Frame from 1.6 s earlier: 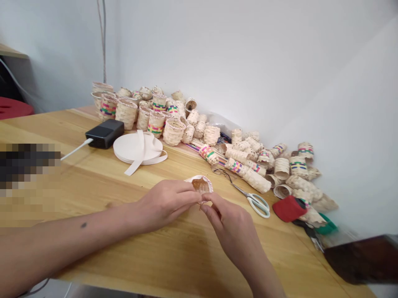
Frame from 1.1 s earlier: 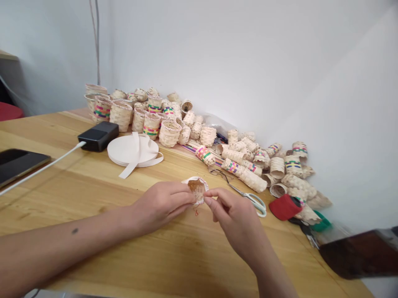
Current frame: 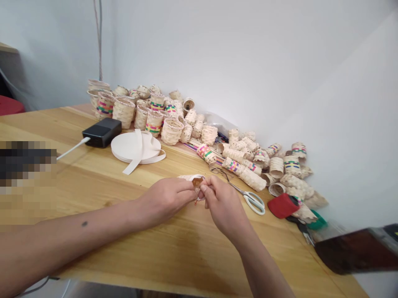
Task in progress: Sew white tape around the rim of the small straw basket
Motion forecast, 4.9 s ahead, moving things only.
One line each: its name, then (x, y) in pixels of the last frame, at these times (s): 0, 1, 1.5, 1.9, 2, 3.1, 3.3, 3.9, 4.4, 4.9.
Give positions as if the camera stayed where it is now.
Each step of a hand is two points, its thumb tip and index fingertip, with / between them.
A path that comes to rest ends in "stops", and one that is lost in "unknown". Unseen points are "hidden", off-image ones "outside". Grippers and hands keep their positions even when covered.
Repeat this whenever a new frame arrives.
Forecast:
small straw basket with white-taped rim: (194, 182) (193, 180) (187, 187) (189, 188) (188, 189) (188, 188) (188, 189) (188, 189) (188, 188) (192, 187)
needle with red thread: (198, 195) (197, 185) (204, 167) (212, 187) (210, 190) (197, 192) (200, 191) (197, 189) (198, 190) (200, 195)
left hand: (194, 197)/(195, 202) (196, 192)/(197, 198) (191, 185)/(195, 187) (193, 185)/(198, 186) (192, 185)/(200, 185) (190, 183)/(199, 182) (192, 184)/(198, 187) (190, 184)/(195, 189) (190, 185)/(195, 187) (193, 192)/(193, 199)
right hand: (205, 187)/(200, 194) (198, 184)/(198, 184) (209, 168)/(208, 170) (216, 186)/(214, 188) (214, 189)/(211, 191) (201, 199)/(198, 199) (204, 196)/(200, 196) (202, 197)/(195, 194) (200, 197)/(194, 195) (205, 202)/(198, 207)

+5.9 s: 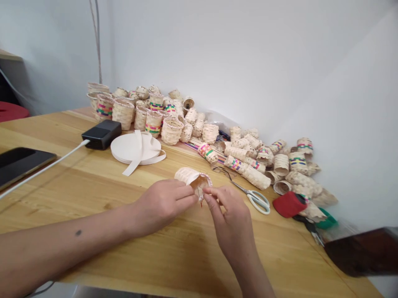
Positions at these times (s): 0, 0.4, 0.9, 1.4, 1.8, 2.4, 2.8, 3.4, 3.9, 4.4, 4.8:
small straw basket with white-taped rim: (194, 181) (192, 183) (194, 182) (194, 180) (184, 196) (186, 195) (190, 193) (192, 191) (190, 192) (190, 193) (193, 180)
needle with red thread: (202, 197) (200, 197) (201, 188) (209, 170) (211, 186) (204, 190) (212, 188) (193, 203) (197, 192) (197, 193) (197, 200)
left hand: (194, 203)/(196, 204) (196, 206)/(196, 206) (195, 198)/(192, 201) (193, 193)/(196, 198) (190, 184)/(199, 178) (192, 188)/(198, 195) (193, 190)/(203, 189) (193, 189)/(203, 186) (192, 188)/(197, 190) (192, 188)/(194, 192) (193, 194)/(194, 198)
right hand: (208, 194)/(203, 193) (205, 194)/(201, 197) (203, 191)/(201, 184) (212, 172)/(212, 170) (216, 184)/(215, 180) (208, 194)/(205, 191) (217, 187)/(212, 182) (195, 212)/(187, 211) (203, 200)/(195, 195) (202, 200)/(194, 194) (202, 202)/(194, 207)

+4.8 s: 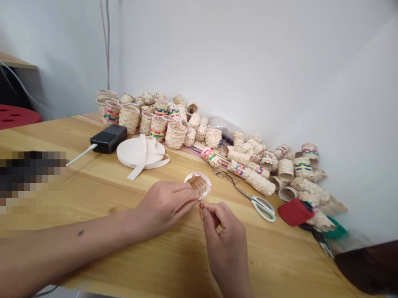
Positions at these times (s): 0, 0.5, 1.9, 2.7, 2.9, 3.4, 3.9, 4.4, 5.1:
small straw basket with white-taped rim: (197, 185) (197, 184) (199, 187) (193, 203) (194, 202) (195, 202) (195, 201) (196, 201) (187, 205)
needle with red thread: (201, 206) (203, 206) (202, 196) (211, 204) (220, 199) (227, 193) (231, 192) (233, 190) (194, 183)
left hand: (197, 200)/(198, 203) (196, 201)/(197, 203) (200, 203)/(202, 210) (196, 194)/(206, 192) (195, 195)/(205, 193) (198, 202)/(204, 206) (197, 202)/(204, 204) (197, 200)/(203, 205) (201, 199)/(200, 200)
right hand: (206, 209)/(197, 213) (206, 208)/(204, 202) (208, 194)/(204, 193) (219, 204)/(218, 204) (228, 199)/(227, 199) (235, 192)/(234, 192) (239, 189)/(239, 190) (240, 188)/(241, 188) (199, 188)/(192, 185)

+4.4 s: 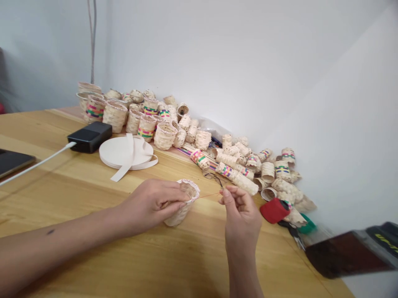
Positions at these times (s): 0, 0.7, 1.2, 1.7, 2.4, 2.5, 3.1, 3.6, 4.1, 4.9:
small straw basket with white-taped rim: (183, 203) (174, 207) (176, 210) (170, 208) (181, 200) (181, 201) (181, 196) stops
needle with red thread: (219, 191) (181, 185) (183, 190) (181, 186) (212, 201) (210, 203) (189, 211) (193, 209) (194, 196) (194, 192)
left hand: (184, 202)/(190, 206) (188, 201)/(187, 202) (189, 202)/(185, 212) (187, 198)/(175, 214) (184, 199)/(184, 201) (184, 199)/(184, 201) (185, 201)/(182, 204) (182, 197)/(192, 197) (183, 198)/(191, 200) (183, 197)/(188, 202)
right hand: (225, 189)/(226, 189) (186, 190)/(179, 187) (190, 191)/(183, 195) (185, 186)/(187, 198) (208, 205)/(206, 201) (206, 209)/(203, 205) (189, 221)/(184, 220) (193, 214)/(187, 214) (197, 199)/(192, 198) (197, 194)/(193, 194)

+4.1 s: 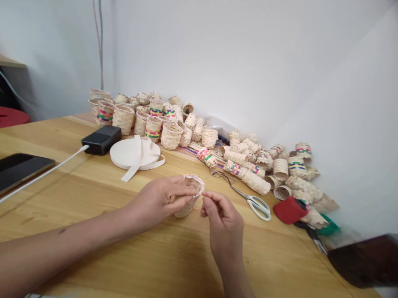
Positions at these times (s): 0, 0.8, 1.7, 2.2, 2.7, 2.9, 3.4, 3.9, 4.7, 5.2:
needle with red thread: (201, 195) (201, 191) (199, 199) (200, 198) (200, 209) (201, 210) (200, 209) (203, 216) (199, 196) (199, 197)
left hand: (190, 197)/(199, 200) (190, 197)/(195, 201) (192, 196)/(197, 199) (193, 197)/(199, 200) (196, 205)/(199, 212) (195, 204)/(197, 210) (199, 215)/(201, 219) (199, 220)/(201, 221) (194, 205)/(196, 210) (189, 190)/(195, 192)
right hand: (205, 199)/(200, 197) (205, 194)/(200, 193) (204, 206)/(195, 202) (205, 206)/(195, 206) (206, 210)/(199, 215) (206, 211)/(203, 202) (207, 205)/(201, 207) (205, 210)/(205, 220) (207, 195)/(202, 194) (206, 202)/(198, 201)

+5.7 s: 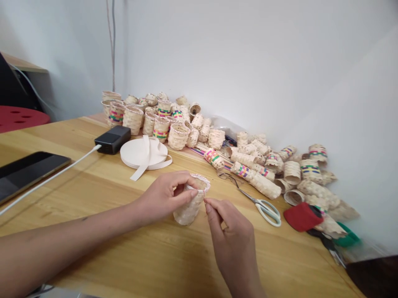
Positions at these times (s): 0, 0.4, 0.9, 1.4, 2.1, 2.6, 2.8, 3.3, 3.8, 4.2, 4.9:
small straw basket with white-taped rim: (190, 201) (193, 197) (200, 184) (200, 188) (196, 191) (198, 190) (199, 194) (199, 188) (191, 199) stops
needle with red thread: (205, 198) (204, 199) (204, 206) (209, 205) (204, 204) (203, 203) (207, 200) (207, 189) (209, 186) (206, 198) (205, 198)
left hand: (196, 191)/(198, 196) (196, 193)/(197, 199) (200, 202)/(200, 205) (202, 210)/(202, 211) (203, 216)/(204, 216) (202, 214)/(202, 214) (203, 215)/(205, 214) (201, 202)/(203, 205) (199, 194)/(201, 199) (196, 189)/(200, 190) (196, 190)/(199, 194)
right hand: (210, 206)/(200, 203) (210, 209)/(201, 214) (207, 205)/(206, 201) (217, 204)/(211, 205) (210, 201)/(208, 212) (207, 204)/(206, 212) (213, 200)/(208, 206) (210, 189)/(207, 187) (213, 184)/(212, 185) (212, 204)/(204, 203) (211, 204)/(201, 201)

